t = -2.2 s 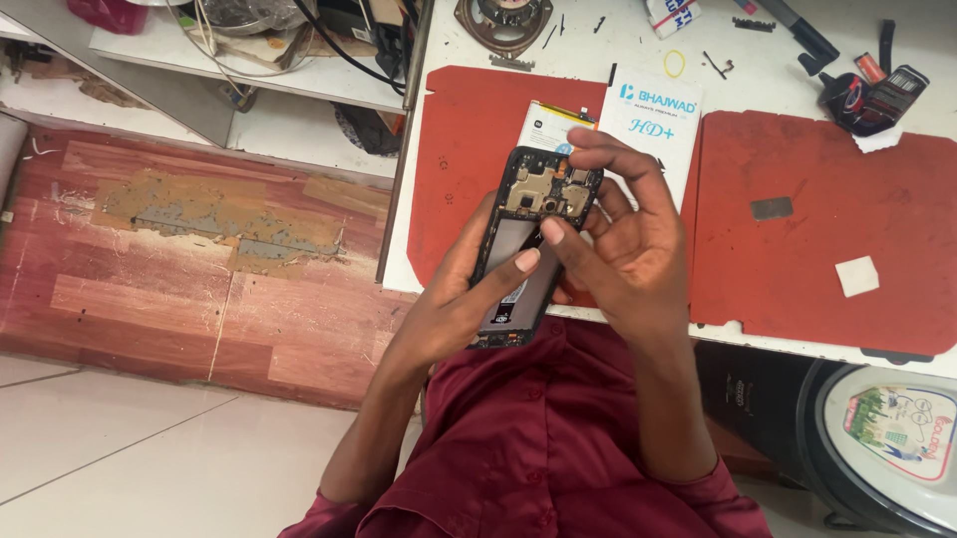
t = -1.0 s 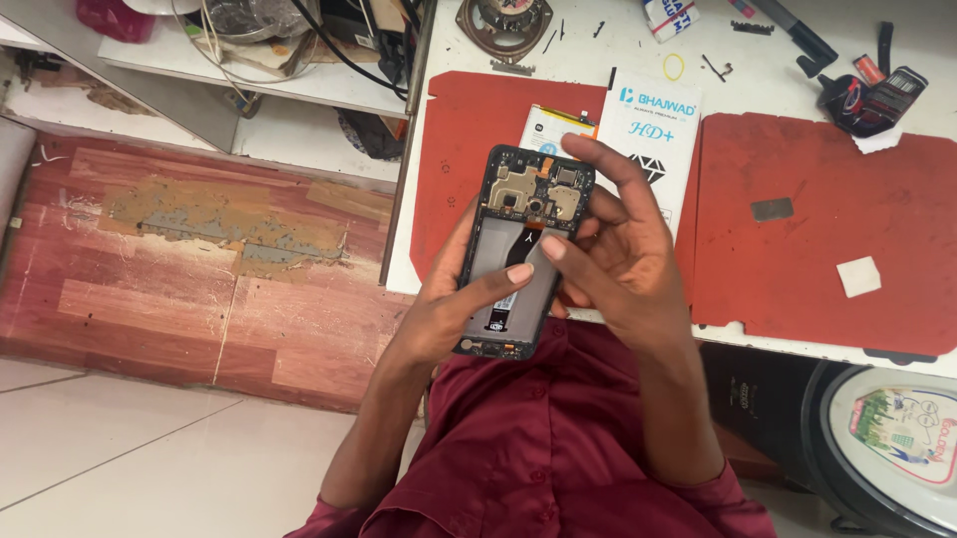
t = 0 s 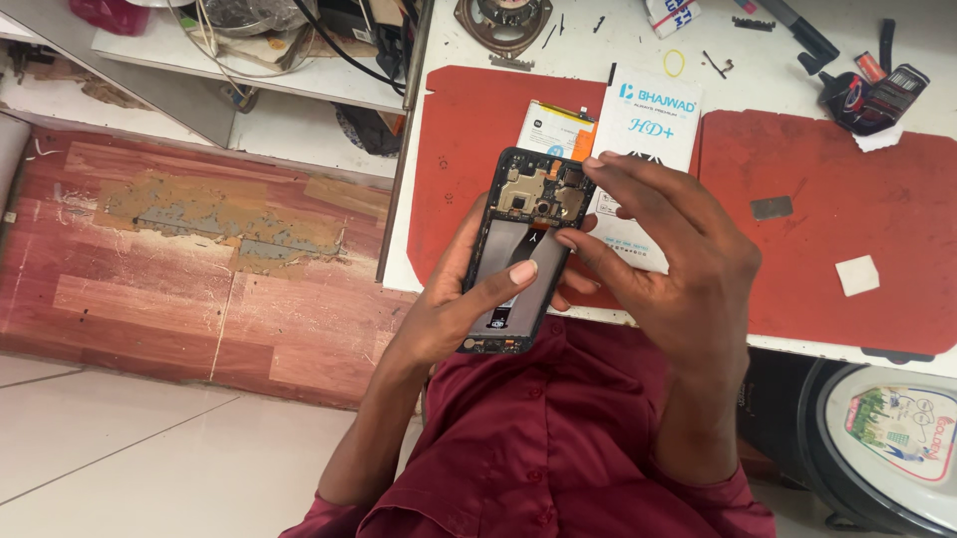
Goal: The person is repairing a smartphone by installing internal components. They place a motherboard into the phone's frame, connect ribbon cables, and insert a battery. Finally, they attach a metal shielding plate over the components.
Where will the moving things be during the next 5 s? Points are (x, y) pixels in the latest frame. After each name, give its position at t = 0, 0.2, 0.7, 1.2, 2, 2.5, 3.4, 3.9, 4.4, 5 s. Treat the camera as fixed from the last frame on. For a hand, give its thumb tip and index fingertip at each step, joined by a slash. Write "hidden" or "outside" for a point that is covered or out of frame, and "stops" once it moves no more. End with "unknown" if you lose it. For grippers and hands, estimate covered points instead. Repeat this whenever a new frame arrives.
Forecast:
opened black smartphone: (526, 251) (529, 255) (535, 263) (541, 275) (512, 232) (521, 248) (536, 247) stops
curved metal tweezers: hidden hidden hidden hidden outside (878, 157) (637, 258) (656, 258) (652, 252) (635, 242)
left hand: (523, 267)/(512, 191) (529, 273)/(528, 201) (536, 275)/(550, 214) (577, 243)/(582, 163) (515, 173)/(508, 95) (523, 189)/(529, 108) (539, 192)/(542, 112) stops
right hand: (562, 234)/(598, 170) (565, 230)/(599, 171) (574, 239)/(618, 191) (586, 249)/(619, 202) (875, 168)/(896, 155) (913, 218)/(898, 202) (627, 251)/(629, 212) (623, 233)/(637, 218) (615, 228)/(634, 213) (611, 241)/(622, 227)

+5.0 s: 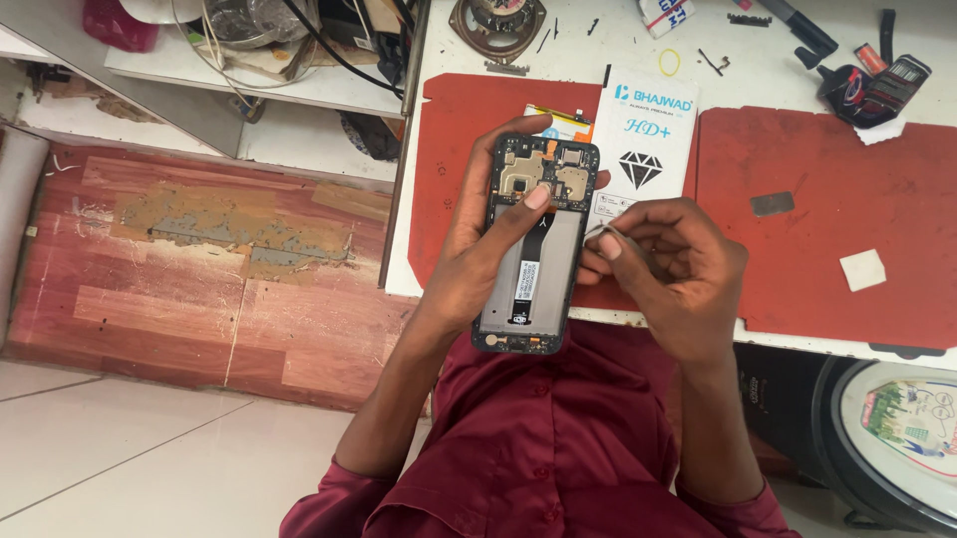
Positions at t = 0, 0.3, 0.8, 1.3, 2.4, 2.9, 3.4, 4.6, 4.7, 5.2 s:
opened black smartphone: (537, 244) (539, 245) (541, 254) (548, 255) (531, 264) (538, 263) (540, 261) (530, 274) stops
curved metal tweezers: (636, 239) (652, 243) (662, 192) (659, 187) (841, 215) (844, 204) stops
left hand: (539, 187)/(538, 112) (540, 190)/(538, 114) (549, 202)/(551, 123) (579, 229)/(565, 146) (563, 230)/(526, 108) (564, 229)/(505, 107) (566, 225)/(511, 110) (563, 235)/(540, 161) (568, 231)/(544, 156) (568, 231)/(546, 144)
right hand: (612, 239)/(623, 224) (623, 226)/(640, 202) (623, 187)/(614, 170) (615, 192)/(617, 186) (724, 199)/(738, 170) (592, 246)/(613, 174) (593, 240)/(614, 173) (576, 249)/(596, 182) stops

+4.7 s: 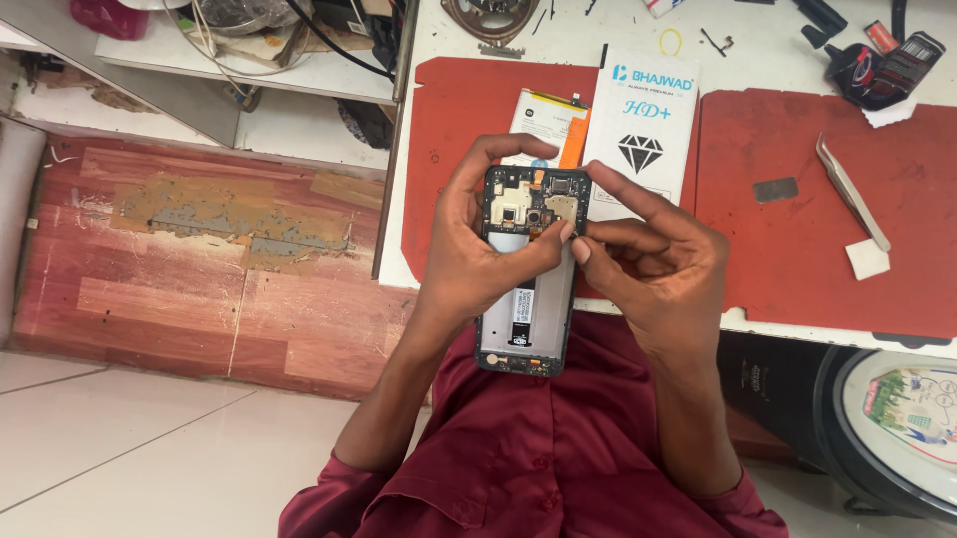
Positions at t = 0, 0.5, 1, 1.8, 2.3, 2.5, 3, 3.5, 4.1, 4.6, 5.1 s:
opened black smartphone: (531, 272) (531, 272) (530, 271) (540, 224) (541, 226) stops
left hand: (569, 228)/(545, 151) (569, 228)/(546, 139) (566, 231)/(546, 136) (591, 164)/(564, 89) (583, 169)/(556, 92) (580, 169)/(557, 90) (587, 176)/(558, 96) (580, 184)/(552, 108) stops
right hand: (577, 246)/(600, 173) (575, 243)/(595, 174) (574, 241)/(592, 170) (586, 184)/(602, 114) (586, 188)/(598, 116) (586, 189)/(598, 117) (589, 190)/(604, 119) (593, 191)/(615, 130) (595, 194)/(617, 139) (592, 195)/(618, 142) (585, 195)/(615, 145)

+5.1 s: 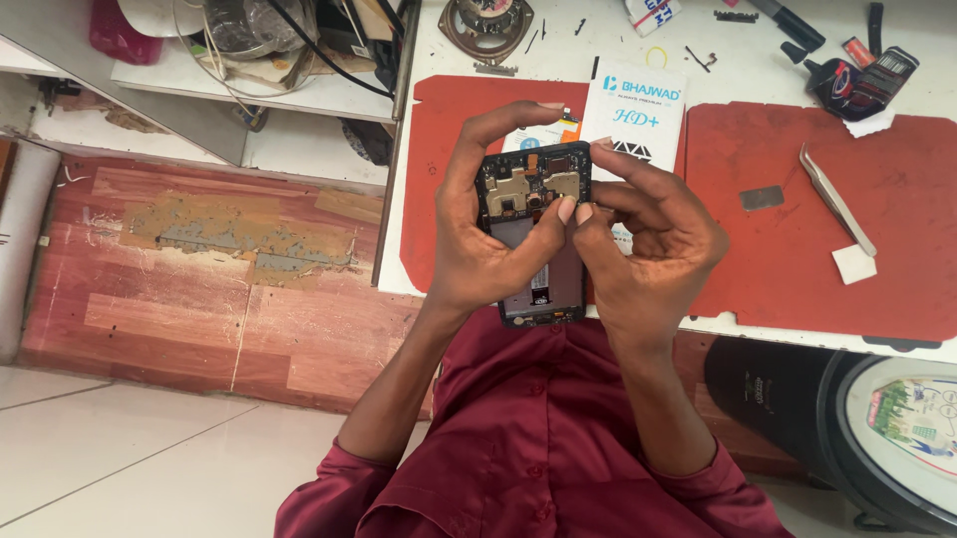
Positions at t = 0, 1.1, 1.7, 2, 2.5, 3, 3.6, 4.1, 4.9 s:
opened black smartphone: (538, 236) (536, 236) (529, 235) (533, 239) (536, 249) (538, 254) (531, 247) (542, 262) (480, 224)
left hand: (567, 199)/(537, 124) (560, 188)/(530, 110) (542, 175)/(503, 83) (549, 187)/(535, 106) (553, 190)/(546, 129) (553, 201)/(544, 155) (547, 192)/(537, 124) (564, 215)/(554, 132) (444, 163)/(391, 107)
right hand: (574, 204)/(602, 155) (578, 202)/(599, 146) (534, 274)/(591, 161) (534, 250)/(585, 153) (541, 236)/(544, 192) (548, 232)/(548, 193) (524, 271)/(543, 187) (550, 244)/(560, 196) (558, 210)/(584, 175)

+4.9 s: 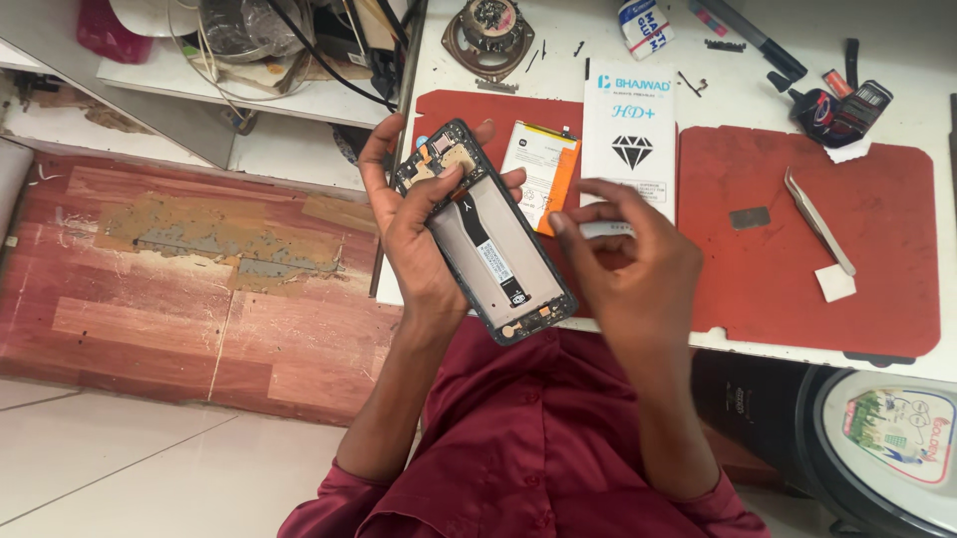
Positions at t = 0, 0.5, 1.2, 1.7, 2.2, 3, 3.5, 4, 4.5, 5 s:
opened black smartphone: (483, 233) (478, 231) (488, 239) (494, 239) (496, 240) (501, 250) (564, 208) (574, 216) stops
white phone battery with orange tab: (537, 175) (538, 168) (553, 169) (584, 230) (516, 265) (515, 276) (562, 238) (566, 248) (568, 246) (573, 250)
left hand: (450, 173)/(398, 115) (429, 174)/(377, 126) (457, 181)/(402, 123) (487, 180)/(416, 122) (482, 181)/(439, 124) (460, 175)/(448, 125) (549, 211)/(565, 172) (564, 217)/(577, 173) (570, 221)/(580, 174) (573, 228)/(581, 179)
right hand: (560, 222)/(585, 187) (502, 195)/(585, 139) (534, 197)/(569, 192) (597, 241)/(606, 201) (522, 278)/(539, 238) (524, 279)/(536, 243) (568, 239)/(572, 231) (616, 206)/(643, 138) (604, 190)/(635, 132) (612, 186)/(632, 138)

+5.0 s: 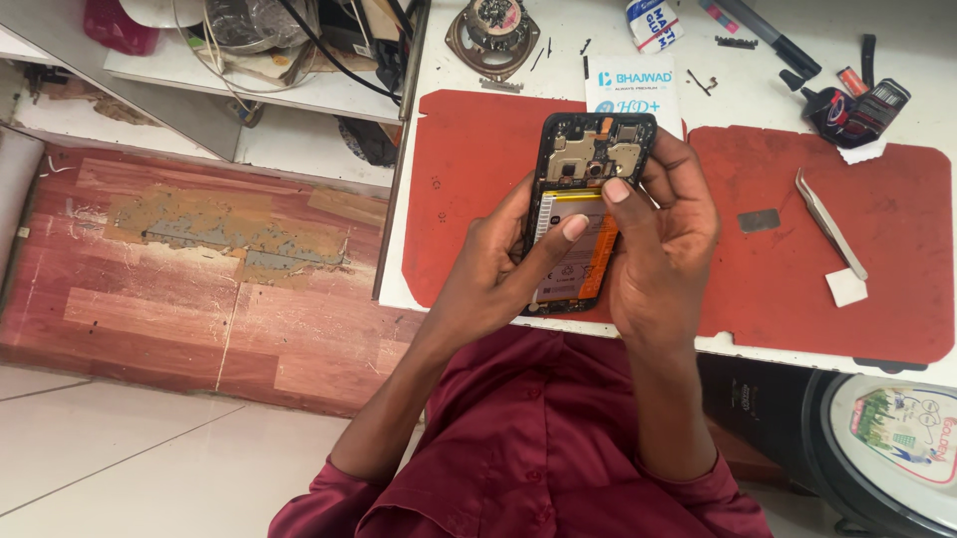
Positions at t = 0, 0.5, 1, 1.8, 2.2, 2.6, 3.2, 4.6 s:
opened black smartphone: (583, 214) (581, 217) (567, 213) (565, 295) (543, 269) (551, 275) (545, 289) (547, 278)
left hand: (574, 225)/(583, 176) (571, 225)/(585, 179) (504, 220)/(541, 161) (518, 244)/(557, 254) (553, 219)/(560, 210) (584, 228)/(580, 216) (514, 240)/(548, 241) (586, 267)/(571, 234)
right hand: (614, 184)/(635, 135) (615, 185)/(637, 129) (599, 271)/(575, 252) (593, 326)/(555, 339) (609, 295)/(594, 276) (616, 286)/(610, 287) (574, 326)/(580, 302) (604, 323)/(602, 311)

